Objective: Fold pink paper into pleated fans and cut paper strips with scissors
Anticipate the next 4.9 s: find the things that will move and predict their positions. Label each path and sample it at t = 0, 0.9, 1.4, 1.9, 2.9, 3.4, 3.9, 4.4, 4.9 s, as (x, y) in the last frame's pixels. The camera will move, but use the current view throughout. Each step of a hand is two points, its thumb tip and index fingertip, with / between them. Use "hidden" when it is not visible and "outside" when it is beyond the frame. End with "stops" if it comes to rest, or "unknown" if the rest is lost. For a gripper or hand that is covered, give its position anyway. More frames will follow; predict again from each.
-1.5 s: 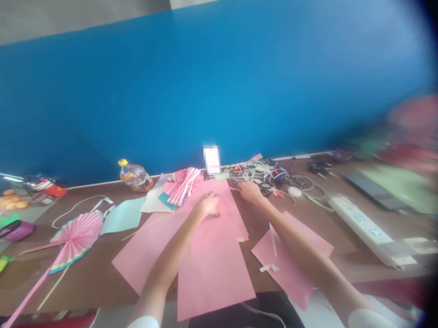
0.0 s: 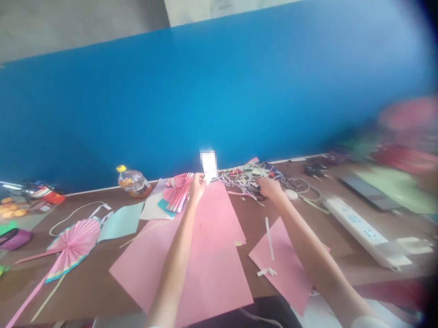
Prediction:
black-handled scissors: hidden (259, 177) (243, 182) (228, 186) stops
small pale green paper: (207, 178) (219, 178) (218, 174) (215, 173) (211, 170) stops
left hand: (206, 181)/(204, 176) (219, 183)/(220, 180) (220, 181)/(218, 174) (215, 175)/(212, 169) (214, 175)/(206, 166) stops
right hand: (263, 189)/(257, 185) (257, 181)/(259, 174) (238, 181)/(236, 184) (224, 188)/(223, 186) (221, 188)/(221, 186) stops

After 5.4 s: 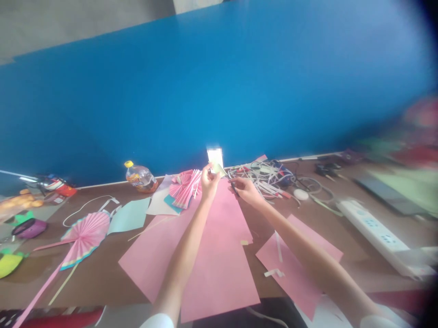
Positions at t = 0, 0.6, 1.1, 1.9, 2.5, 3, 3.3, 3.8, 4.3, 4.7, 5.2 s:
black-handled scissors: (233, 184) (235, 184) (237, 182) (239, 177) (230, 194) (238, 186) (242, 180) (234, 184) stops
small pale green paper: (218, 169) (224, 170) (228, 171) (224, 172) (214, 179) (215, 180) (215, 173) (218, 168) stops
left hand: (221, 172)/(213, 163) (227, 176)/(219, 166) (231, 178)/(223, 167) (227, 176)/(219, 164) (215, 184)/(212, 175) (217, 185)/(212, 176) (220, 178)/(212, 169) (224, 174)/(212, 160) stops
right hand: (228, 186)/(228, 184) (231, 185)/(231, 181) (232, 184)/(233, 180) (235, 180)/(235, 175) (227, 194)/(226, 190) unknown

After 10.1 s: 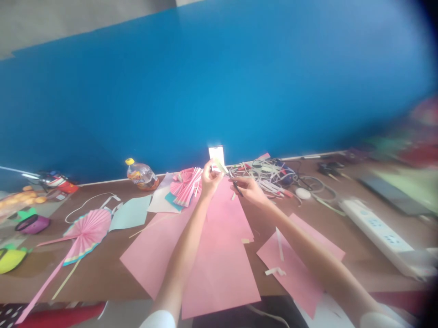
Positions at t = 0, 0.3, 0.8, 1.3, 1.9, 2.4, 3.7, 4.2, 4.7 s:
small pale green paper: (220, 166) (220, 166) (220, 166) (225, 168) (225, 169) (227, 169) (228, 170) stops
left hand: (224, 173)/(214, 158) (224, 173)/(214, 158) (226, 173)/(216, 158) (229, 175)/(220, 159) (230, 176)/(219, 158) (232, 178)/(221, 159) (233, 180)/(224, 161) (233, 181)/(225, 163) (229, 174)/(225, 167)

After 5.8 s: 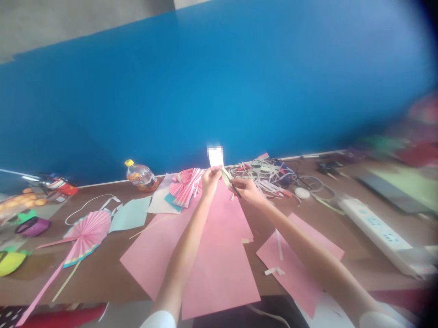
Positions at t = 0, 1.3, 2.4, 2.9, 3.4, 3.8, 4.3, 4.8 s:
black-handled scissors: (233, 185) (262, 170) (268, 171) (263, 172) (260, 181) (261, 175) (262, 165) (262, 168)
small pale green paper: (226, 179) (224, 197) stops
left hand: (221, 170)/(220, 169) (218, 194)/(215, 192) (234, 197)/(228, 198) (225, 196)/(225, 193) (226, 194)/(227, 195) (226, 192)/(227, 194) (246, 186)/(253, 187) (241, 189)/(240, 193)
right hand: (229, 188)/(227, 184) (258, 171)/(259, 166) (262, 173)/(264, 169) (259, 176)/(260, 172) (254, 184)/(253, 176) (255, 175)/(254, 174) (263, 165)/(252, 168) (263, 169)/(254, 170)

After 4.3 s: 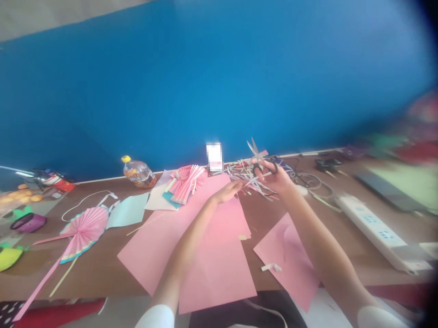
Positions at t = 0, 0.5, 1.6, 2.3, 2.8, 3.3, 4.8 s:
black-handled scissors: (260, 162) (260, 165) (266, 160) (273, 155) (269, 155) (273, 155) (261, 159)
left hand: (244, 183)/(251, 184) (239, 186)/(238, 190) (220, 180)/(219, 182) (133, 157)/(144, 156) unknown
right hand: (262, 162)/(251, 165) (261, 166)/(252, 167) (262, 161)/(260, 161) (267, 156)/(267, 154) (263, 158)/(262, 155) (266, 155)/(265, 155) (255, 163)/(255, 159)

